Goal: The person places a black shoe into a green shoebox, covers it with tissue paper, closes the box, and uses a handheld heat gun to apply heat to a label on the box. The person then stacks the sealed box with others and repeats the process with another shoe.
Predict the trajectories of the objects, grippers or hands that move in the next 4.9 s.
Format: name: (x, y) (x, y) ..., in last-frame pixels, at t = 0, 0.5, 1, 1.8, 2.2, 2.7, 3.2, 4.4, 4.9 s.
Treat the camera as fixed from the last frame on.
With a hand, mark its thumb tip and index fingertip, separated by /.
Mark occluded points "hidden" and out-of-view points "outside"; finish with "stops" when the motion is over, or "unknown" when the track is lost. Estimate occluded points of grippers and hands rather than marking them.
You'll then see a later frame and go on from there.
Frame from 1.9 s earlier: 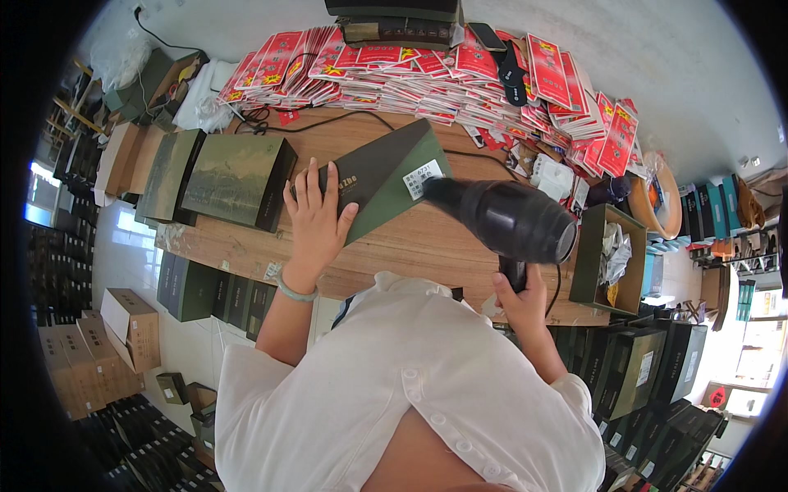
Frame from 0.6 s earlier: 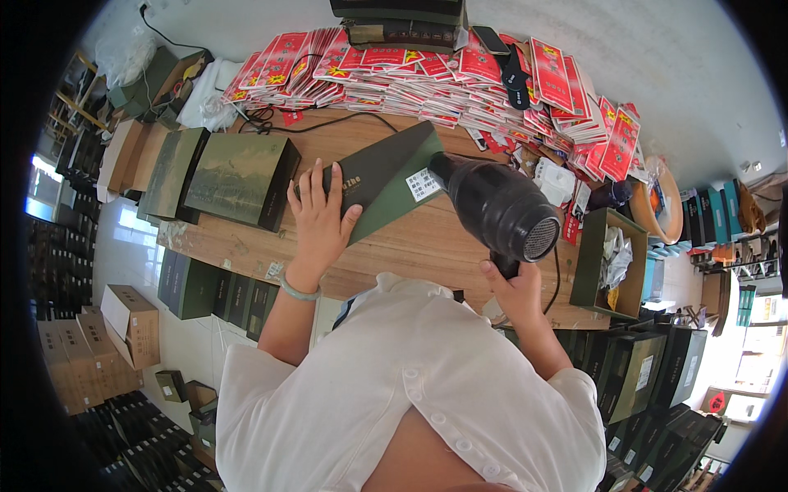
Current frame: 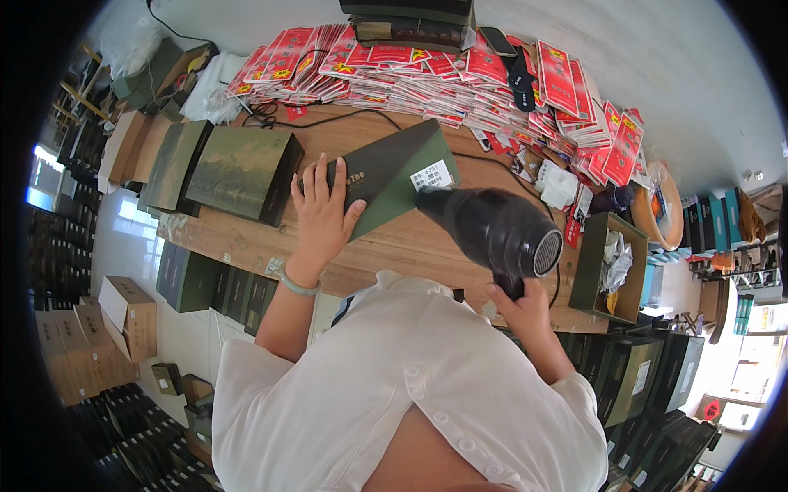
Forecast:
black hair dryer: (500, 231) (495, 224) (511, 198) (511, 194) (510, 190) (508, 218) (525, 206) (487, 205) (530, 190)
right hand: (486, 287)/(498, 265) (485, 281)/(499, 259) (503, 256)/(516, 234) (495, 249)/(512, 224) (490, 255)/(504, 239) (500, 267)/(514, 243) (504, 264)/(515, 248) (487, 257)/(502, 233) (507, 249)/(518, 235)

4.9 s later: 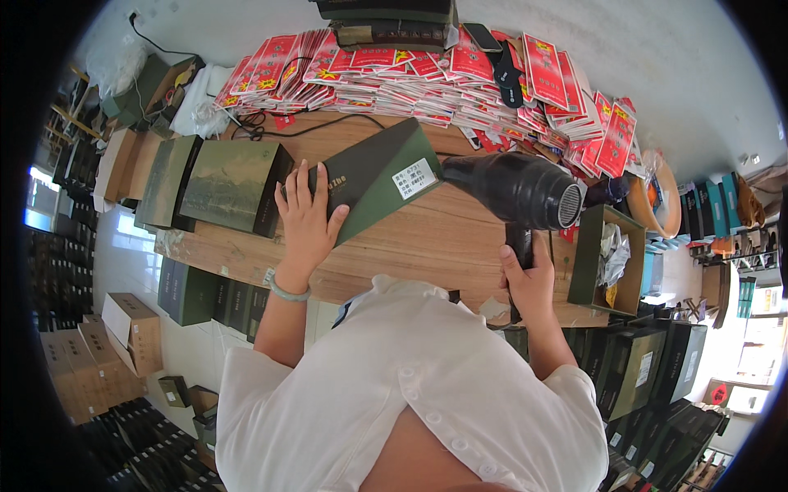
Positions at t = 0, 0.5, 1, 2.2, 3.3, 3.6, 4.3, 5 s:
black hair dryer: (517, 191) (489, 223) (490, 205) (516, 185) (493, 185) (511, 174) (542, 214) (533, 222)
green and black shoebox: (367, 178) (367, 178) (367, 178) (367, 178) (367, 178) (368, 177) (390, 209) (390, 222)
left hand: (347, 204)/(322, 167) (347, 204)/(321, 167) (346, 203)/(320, 166) (346, 205)/(322, 165) (350, 210)/(321, 166) (360, 221)/(330, 166) (347, 266)/(358, 202) (354, 279)/(368, 216)
right hand: (496, 252)/(508, 237) (485, 276)/(499, 255) (483, 265)/(497, 239) (491, 252)/(505, 231) (480, 251)/(493, 228) (490, 238)/(500, 224) (542, 229)/(534, 234) (461, 220)/(469, 215)

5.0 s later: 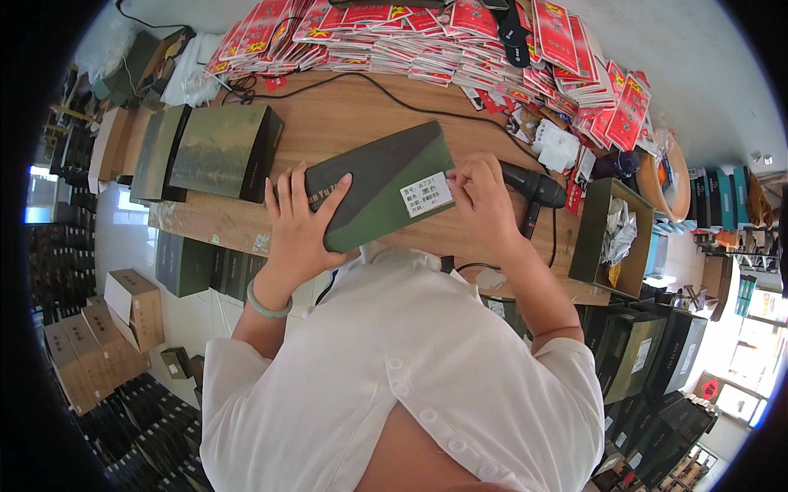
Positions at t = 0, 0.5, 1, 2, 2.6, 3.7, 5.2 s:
green and black shoebox: (376, 184) (375, 186) (376, 186) (377, 186) (381, 164) (430, 96) (430, 96)
green and black shoebox: (225, 150) (225, 150) (225, 150) (225, 150) (225, 150) (218, 150) (231, 217)
small white sticker label: (426, 194) (417, 195) (418, 194) (421, 203) (456, 199) (274, 135) (253, 190)
right hand: (455, 183)/(463, 178) (456, 183)/(444, 171) (454, 180)/(455, 169) (459, 199)/(455, 193) (486, 184)/(481, 185) (287, 128)/(292, 122) (274, 187)/(279, 173)

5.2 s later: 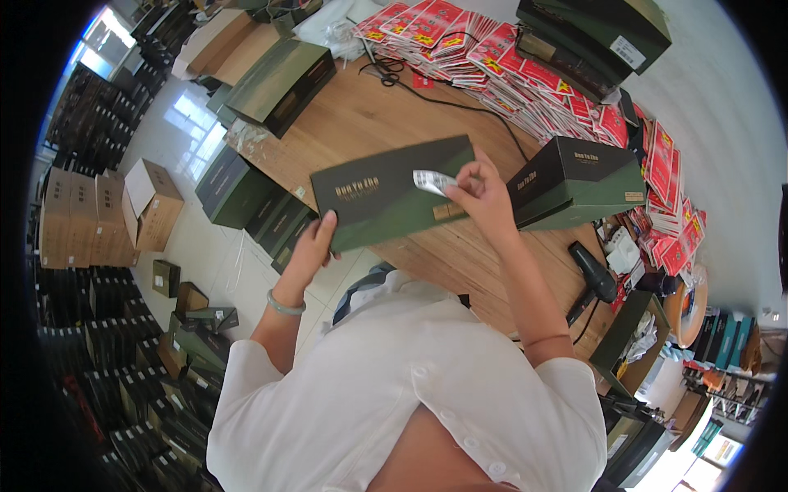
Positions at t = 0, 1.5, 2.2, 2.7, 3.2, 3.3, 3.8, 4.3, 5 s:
green and black shoebox: (394, 192) (380, 129) (380, 136) (380, 138) (382, 143) (382, 146) (387, 165) (397, 262) (247, 351)
small white sticker label: (433, 182) (439, 149) (436, 151) (441, 150) (290, 336) (279, 351) (253, 389) stops
left hand: (333, 213)/(339, 230) (416, 188)/(434, 162) (426, 192)/(424, 139) (420, 188)/(408, 130) (399, 173)/(390, 119) (393, 167)/(382, 115) (308, 171)/(329, 169) (341, 266)/(375, 268) (235, 320)/(264, 313)
right hand: (448, 189)/(460, 181) (455, 149)/(462, 138) (447, 136)/(464, 117) (427, 177)/(438, 138) (401, 122)/(425, 82) (399, 122)/(424, 83) (465, 135)/(474, 127) (484, 252)/(454, 253) (294, 301)/(302, 298)

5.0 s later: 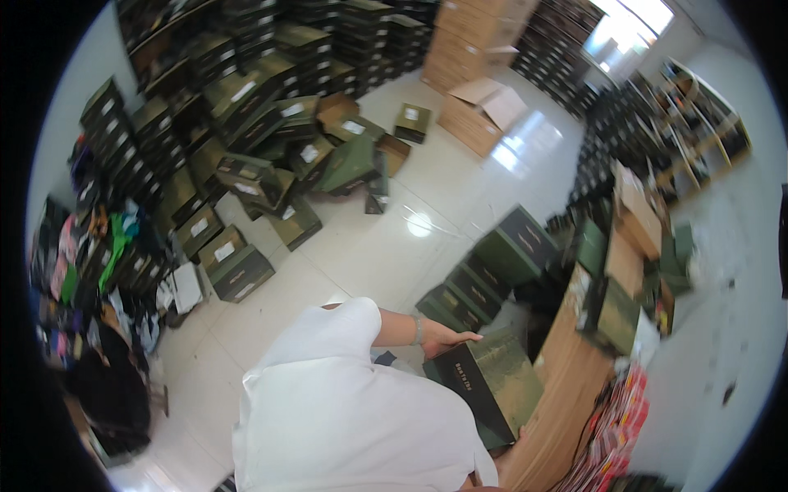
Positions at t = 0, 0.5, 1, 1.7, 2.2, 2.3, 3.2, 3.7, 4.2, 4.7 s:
green and black shoebox: (488, 386) (395, 253) (303, 231) (248, 186) (221, 144) (220, 141) (210, 133) (195, 145) (179, 122) (184, 82)
green shoebox with large shipping label: (239, 97) (239, 97) (239, 97) (239, 97) (239, 97) (239, 97) (239, 97) (239, 97) (248, 108) (279, 89)
left hand: (483, 339)/(478, 360) (342, 231)/(362, 253) (263, 256)/(288, 262) (207, 192)/(230, 205) (190, 173)/(209, 180) (190, 164)/(208, 173) (184, 153)/(199, 157) (169, 155)/(182, 166) (154, 149)/(168, 159) (145, 119)/(156, 126)
right hand: (526, 427)/(509, 415) (447, 240)/(430, 251) (335, 188)/(335, 215) (271, 145)/(271, 169) (250, 120)/(249, 143) (250, 118)/(250, 140) (237, 108)/(236, 127) (224, 121)/(224, 137) (266, 105)/(286, 112) (302, 85)/(323, 86)

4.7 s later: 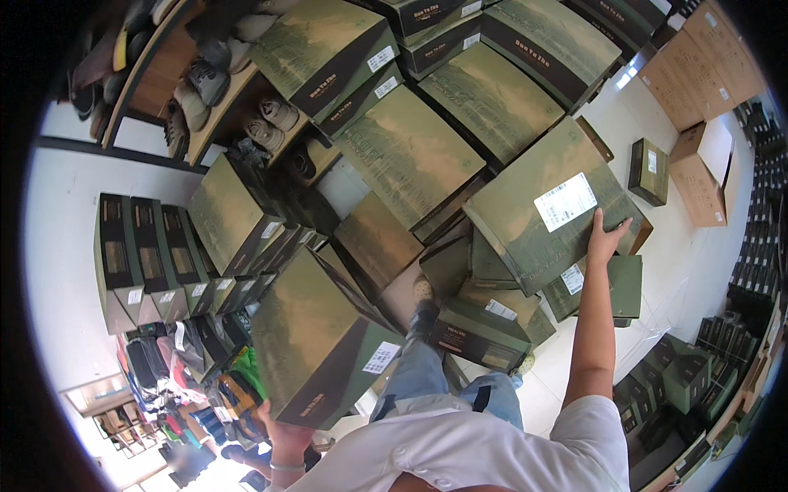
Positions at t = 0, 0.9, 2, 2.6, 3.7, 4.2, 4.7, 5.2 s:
green and black shoebox: (320, 341) (289, 17) outside outside hidden hidden hidden hidden
green shoebox with large shipping label: (549, 205) (512, 230) (512, 230) (512, 230) hidden hidden hidden hidden
left hand: (263, 400)/(292, 380) (245, 52)/(272, 51) (458, 371)/(454, 359) (440, 304)/(434, 303) (628, 369)/(627, 353) (675, 399)/(681, 389) (641, 417)/(643, 407) (654, 435)/(654, 428)
right hand: (598, 210)/(632, 220) (544, 336)/(570, 337) (572, 435)/(570, 436) (504, 453)/(507, 453) (528, 469)/(523, 468) (529, 484)/(521, 482) outside outside

